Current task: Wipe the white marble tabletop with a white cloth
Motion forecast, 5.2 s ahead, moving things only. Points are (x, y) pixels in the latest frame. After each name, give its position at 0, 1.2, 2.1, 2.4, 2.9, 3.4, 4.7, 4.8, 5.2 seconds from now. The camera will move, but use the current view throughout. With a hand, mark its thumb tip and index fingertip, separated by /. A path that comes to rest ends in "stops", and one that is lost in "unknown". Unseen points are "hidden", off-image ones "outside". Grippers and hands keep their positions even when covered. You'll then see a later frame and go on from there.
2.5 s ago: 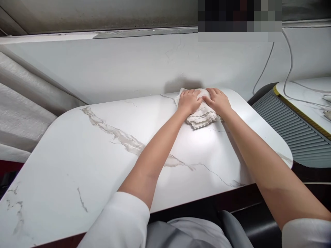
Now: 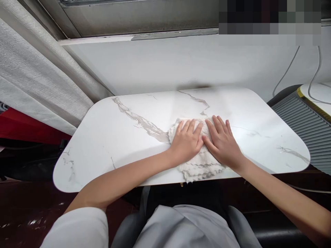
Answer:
white cloth: (200, 149) (178, 101) (172, 105) (174, 114) (169, 144) (158, 166) (159, 106) (159, 105) (156, 103)
left hand: (200, 136)/(201, 124) (177, 90)/(179, 87) (169, 95)/(171, 92) (169, 103)/(172, 99) (168, 132)/(172, 123) (157, 154)/(163, 140) (156, 98)/(159, 94) (156, 97)/(159, 93) (153, 93)/(155, 90)
right hand: (203, 136)/(203, 118) (183, 91)/(184, 88) (177, 96)/(178, 90) (177, 105)/(179, 98) (174, 139)/(176, 123) (161, 163)/(160, 142) (163, 99)/(163, 93) (163, 98)/(162, 92) (160, 95)/(159, 88)

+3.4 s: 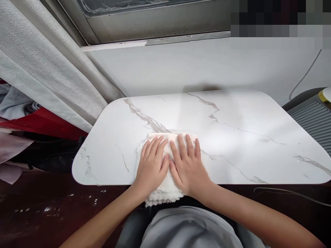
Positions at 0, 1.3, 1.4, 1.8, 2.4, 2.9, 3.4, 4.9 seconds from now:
white cloth: (167, 167) (167, 108) (168, 107) (165, 104) (155, 105) (151, 112) (142, 136) (122, 128)
left hand: (165, 154)/(171, 141) (165, 99)/(169, 96) (165, 98)/(168, 95) (162, 95)/(165, 91) (152, 95)/(155, 92) (150, 103)/(153, 99) (138, 124)/(142, 120) (116, 116)/(118, 112)
right hand: (170, 163)/(169, 143) (172, 101)/(172, 95) (172, 100)/(171, 94) (169, 97)/(168, 90) (157, 98)/(159, 90) (153, 110)/(155, 99) (141, 137)/(141, 121) (117, 129)/(119, 117)

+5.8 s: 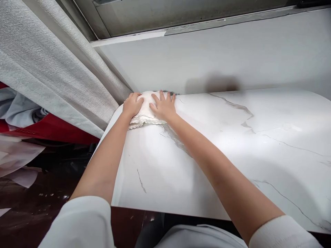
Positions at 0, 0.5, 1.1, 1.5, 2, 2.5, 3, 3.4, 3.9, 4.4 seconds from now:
white cloth: (147, 109) (143, 108) (130, 116) (125, 132) (118, 158) (109, 181) (114, 167) (127, 134) (136, 116) (146, 110)
left hand: (142, 99)/(142, 95) (138, 97)/(139, 94) (127, 106)/(129, 101) (122, 120)/(125, 112) (112, 145)/(118, 132) (101, 165)/(110, 150) (110, 151)/(116, 139) (124, 121)/(127, 114) (131, 106)/(134, 101) (142, 99)/(146, 95)
right hand: (150, 104)/(153, 95) (145, 103)/(149, 94) (131, 114)/(138, 102) (127, 130)/(133, 114) (116, 161)/(124, 138) (100, 199)/(104, 168) (102, 169)/(109, 145) (121, 128)/(127, 117) (129, 110)/(134, 104) (142, 104)/(145, 98)

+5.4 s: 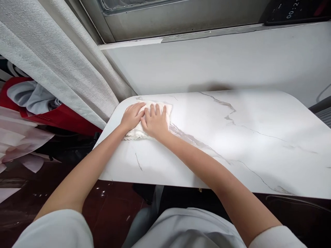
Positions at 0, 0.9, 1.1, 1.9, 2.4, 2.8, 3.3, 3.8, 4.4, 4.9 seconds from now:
white cloth: (146, 121) (144, 164) (150, 165) (160, 123) (165, 107) (170, 103) (177, 102) (181, 111) (183, 143) (185, 164)
left hand: (144, 110)/(147, 105) (137, 153)/(141, 136) (142, 155)/(146, 138) (155, 112)/(158, 107) (162, 97)/(165, 96) (166, 93)/(168, 91) (173, 93)/(175, 91) (177, 102)/(179, 97) (179, 132)/(179, 122) (180, 152)/(186, 137)
right hand: (142, 119)/(146, 108) (137, 173)/(138, 149) (145, 175)/(144, 151) (158, 123)/(156, 111) (166, 100)/(163, 97) (172, 94)/(167, 94) (179, 94)/(174, 92) (182, 105)/(179, 100) (183, 138)/(180, 126) (184, 161)/(180, 142)

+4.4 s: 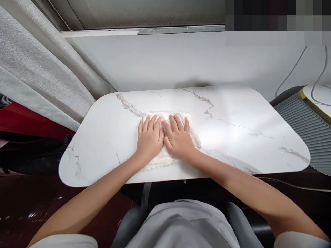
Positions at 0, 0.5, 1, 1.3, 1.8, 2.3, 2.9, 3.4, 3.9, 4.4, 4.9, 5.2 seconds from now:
white cloth: (166, 139) (168, 158) (180, 162) (187, 150) (183, 118) (183, 102) (185, 97) (188, 97) (198, 100) (202, 124) (210, 149) (220, 161)
left hand: (161, 128)/(162, 119) (163, 148)/(168, 133) (182, 154)/(183, 137) (186, 141)/(190, 128) (180, 106)/(184, 102) (177, 94)/(183, 93) (180, 87)/(183, 86) (185, 86)/(186, 86) (196, 90)/(197, 88) (201, 115)/(201, 107) (212, 142)/(212, 127) (219, 155)/(219, 137)
right hand: (166, 134)/(162, 123) (166, 156)/(163, 138) (184, 162)/(177, 142) (190, 147)/(183, 131) (185, 110)/(180, 104) (184, 96)/(179, 94) (186, 89)/(181, 86) (191, 89)/(184, 85) (201, 93)/(195, 88) (205, 118)/(199, 109) (213, 145)/(206, 129) (222, 160)/(217, 137)

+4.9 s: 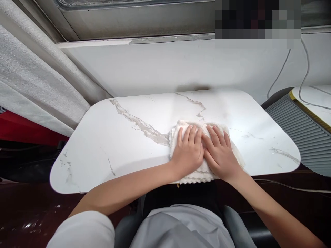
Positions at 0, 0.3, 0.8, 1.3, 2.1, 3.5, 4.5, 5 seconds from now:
white cloth: (201, 152) (210, 164) (227, 157) (218, 131) (204, 102) (216, 101) (241, 141) (256, 152)
left hand: (202, 144)/(203, 130) (209, 158)/(209, 140) (226, 149)/(226, 133) (219, 121)/(218, 112) (203, 95)/(205, 92) (218, 94)/(214, 89) (246, 136)/(240, 122) (263, 148)/(258, 131)
right hand: (204, 147)/(197, 132) (211, 163)/(206, 140) (229, 152)/(222, 134) (224, 124)/(215, 113) (209, 97)/(202, 92) (220, 95)/(215, 89) (247, 133)/(237, 121) unknown

